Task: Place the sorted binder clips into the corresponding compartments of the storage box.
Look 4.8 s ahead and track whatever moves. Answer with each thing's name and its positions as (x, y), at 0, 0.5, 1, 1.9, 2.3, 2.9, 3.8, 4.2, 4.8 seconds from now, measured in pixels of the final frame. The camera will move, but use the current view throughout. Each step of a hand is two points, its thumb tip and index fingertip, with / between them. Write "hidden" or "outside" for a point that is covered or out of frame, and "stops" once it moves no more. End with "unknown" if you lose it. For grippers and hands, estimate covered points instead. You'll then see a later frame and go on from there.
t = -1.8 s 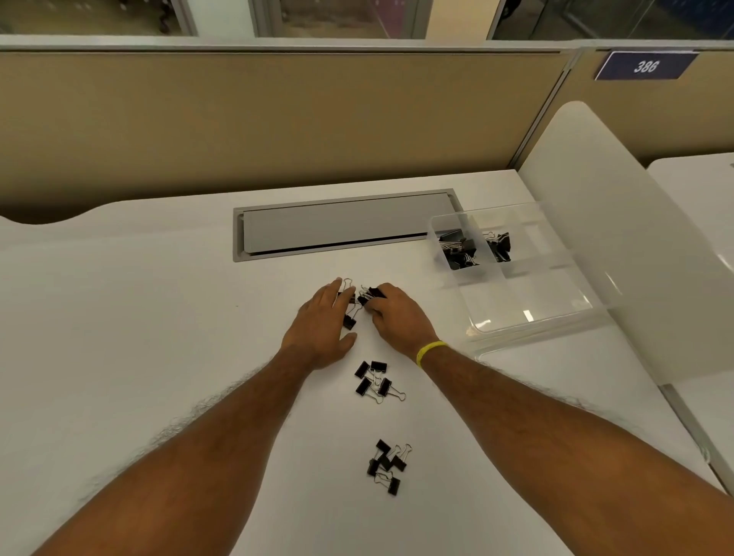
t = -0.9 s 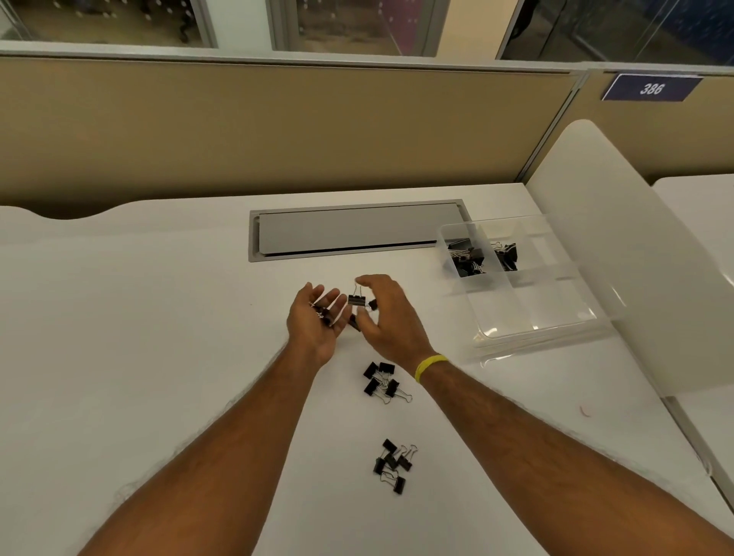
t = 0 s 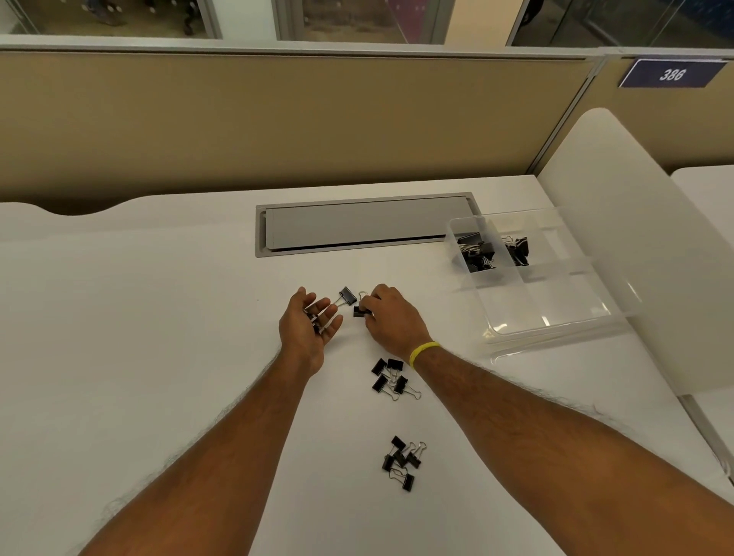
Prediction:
bunch of black binder clips: (341, 307) (335, 311) (321, 317) (307, 326) (307, 326) (309, 328) (364, 311) (451, 299) (565, 270)
left hand: (304, 292)/(319, 298) (316, 289)/(333, 294) (310, 294)/(324, 301) (297, 291)/(313, 302) (297, 292)/(314, 303) (300, 294)/(314, 306) (355, 290)/(372, 296) unknown
right hand: (370, 311)/(364, 305) (341, 304)/(334, 290) (365, 290)/(355, 282) (352, 294)/(343, 285) (349, 313)/(339, 298) (371, 287)/(382, 294) (379, 304)/(383, 310) (467, 300)/(460, 286) (599, 252)/(598, 242)

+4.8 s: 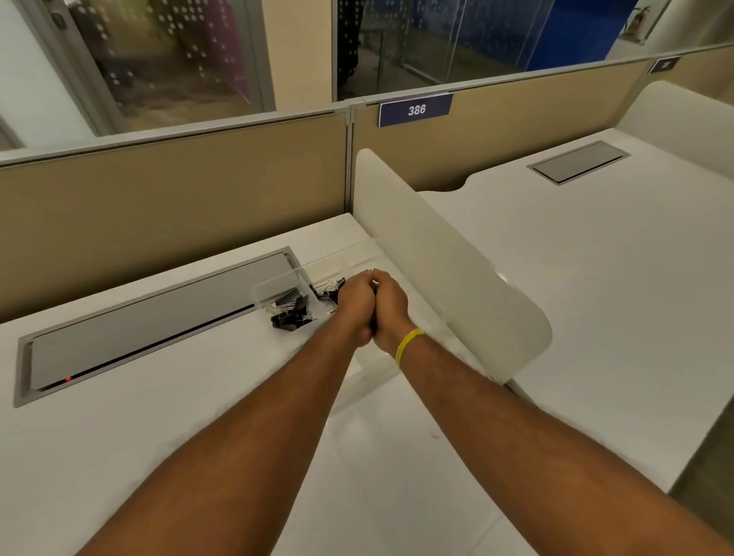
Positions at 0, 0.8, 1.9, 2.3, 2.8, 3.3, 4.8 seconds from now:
bunch of black binder clips: (374, 303) (365, 273) stops
bunch of black binder clips: (218, 491) (218, 491) (218, 491) (218, 491) (218, 491) (211, 491) (148, 525)
left hand: (381, 291)/(360, 269) (358, 223)/(357, 241) (235, 516)/(218, 431) outside/(138, 532) outside/(106, 544) outside/(124, 526) (117, 519)/(162, 508)
right hand: (383, 282)/(377, 275) (403, 233)/(388, 246) (274, 467)/(284, 404) (242, 552)/(250, 474) (204, 554)/(204, 479) (219, 516)/(201, 490) outside/(125, 538)

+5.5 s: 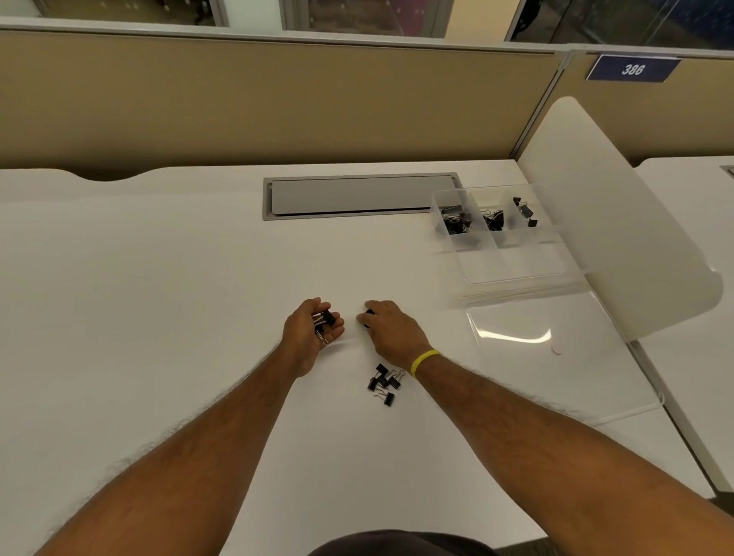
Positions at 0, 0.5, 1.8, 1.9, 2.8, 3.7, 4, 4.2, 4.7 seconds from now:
bunch of black binder clips: (325, 321) (326, 322) (471, 259) (484, 254) (472, 264) stops
left hand: (319, 303)/(331, 310) (321, 303)/(335, 310) (505, 215)/(502, 238) (504, 214)/(505, 235) (446, 279)/(431, 273) (367, 368)/(355, 332) (365, 363)/(354, 333) (367, 364)/(357, 339) (375, 361)/(365, 342)

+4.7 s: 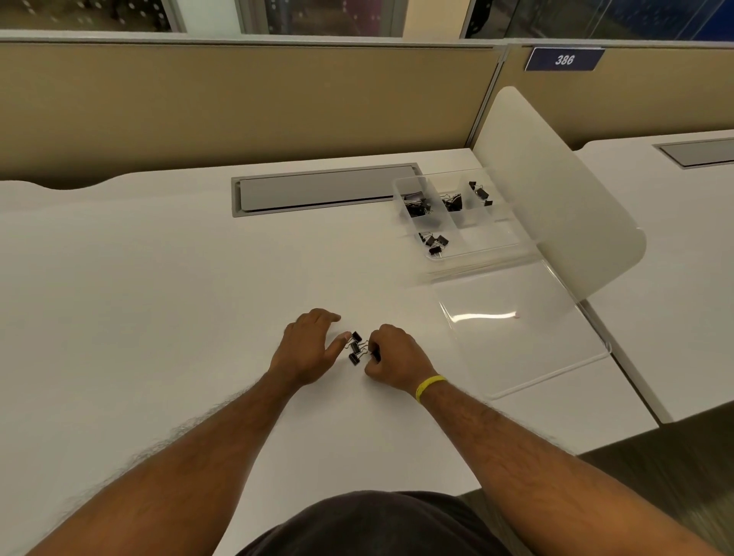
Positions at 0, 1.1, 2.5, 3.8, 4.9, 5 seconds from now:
bunch of small black binder clips: (361, 349) (355, 346) (330, 338) (320, 338) (310, 340) (316, 342)
left hand: (346, 333)/(338, 319) (325, 306)/(339, 314) (304, 309)/(320, 316) (310, 314)/(329, 321) (304, 317)/(319, 324) (309, 316)/(324, 325)
right hand: (375, 360)/(375, 355) (365, 331)/(369, 323) (352, 347)/(357, 329) (338, 319)/(333, 318) (359, 346)/(350, 343) (356, 340)/(347, 337)

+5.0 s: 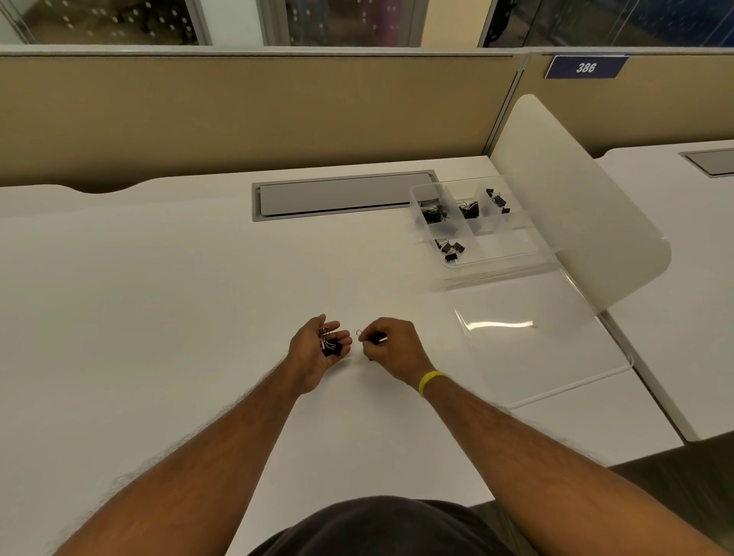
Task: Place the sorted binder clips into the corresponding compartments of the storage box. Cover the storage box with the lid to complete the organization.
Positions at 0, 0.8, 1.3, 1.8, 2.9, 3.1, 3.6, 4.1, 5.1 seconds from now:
bunch of small black binder clips: (331, 345) (337, 344) (369, 335) hidden (488, 249) stops
left hand: (325, 320)/(339, 329) (333, 321)/(347, 329) (366, 312)/(385, 321) (471, 258)/(487, 270) (499, 206)/(488, 211) (498, 247)/(478, 232) (475, 316)/(450, 281) (444, 346)/(429, 303) (474, 361)/(469, 322)
right hand: (370, 345)/(362, 341) (372, 356)/(369, 355) (376, 334)/(371, 321) (468, 279)/(459, 266) (528, 218)/(515, 215) (518, 240)/(514, 230) (485, 307)/(495, 274) (480, 349)/(495, 313) (594, 349)/(622, 345)

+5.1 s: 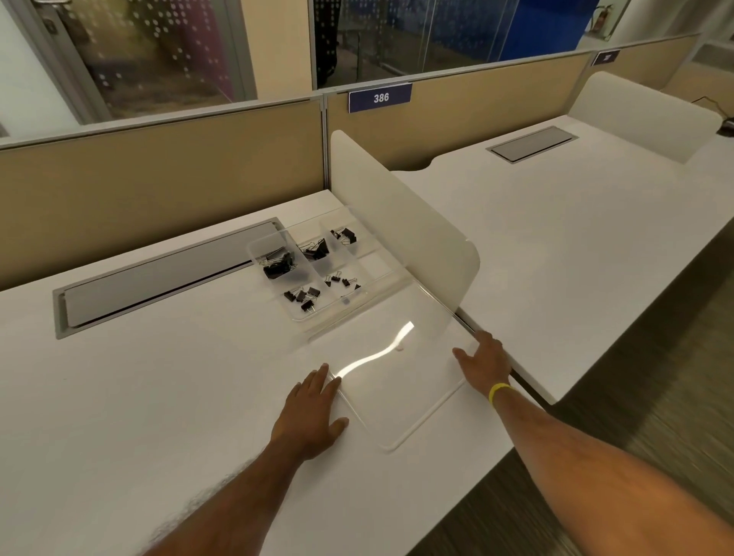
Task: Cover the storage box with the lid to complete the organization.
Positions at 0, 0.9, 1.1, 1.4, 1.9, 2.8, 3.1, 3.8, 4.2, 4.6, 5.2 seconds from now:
clear plastic lid: (401, 359) (387, 376) (384, 360) (360, 321) (309, 313) (314, 262) (322, 256) (325, 261) stops
left hand: (348, 413)/(336, 370) (311, 402)/(311, 391) (293, 382)/(296, 371) (254, 331)/(255, 328) (199, 327)/(215, 326) (267, 285)/(243, 275) (281, 276)/(263, 266) (292, 285)/(263, 274) (293, 284)/(264, 275) (296, 289)/(260, 279) (304, 253)/(274, 236)
right hand: (456, 351)/(478, 338) (473, 355)/(468, 361) (479, 335)/(466, 347) (479, 308)/(441, 337) (396, 319)/(392, 329) (392, 250)/(392, 254) (396, 243)/(395, 247) (394, 251)/(400, 247) (399, 253)/(400, 250) (395, 257)/(401, 249) (336, 229)/(344, 212)

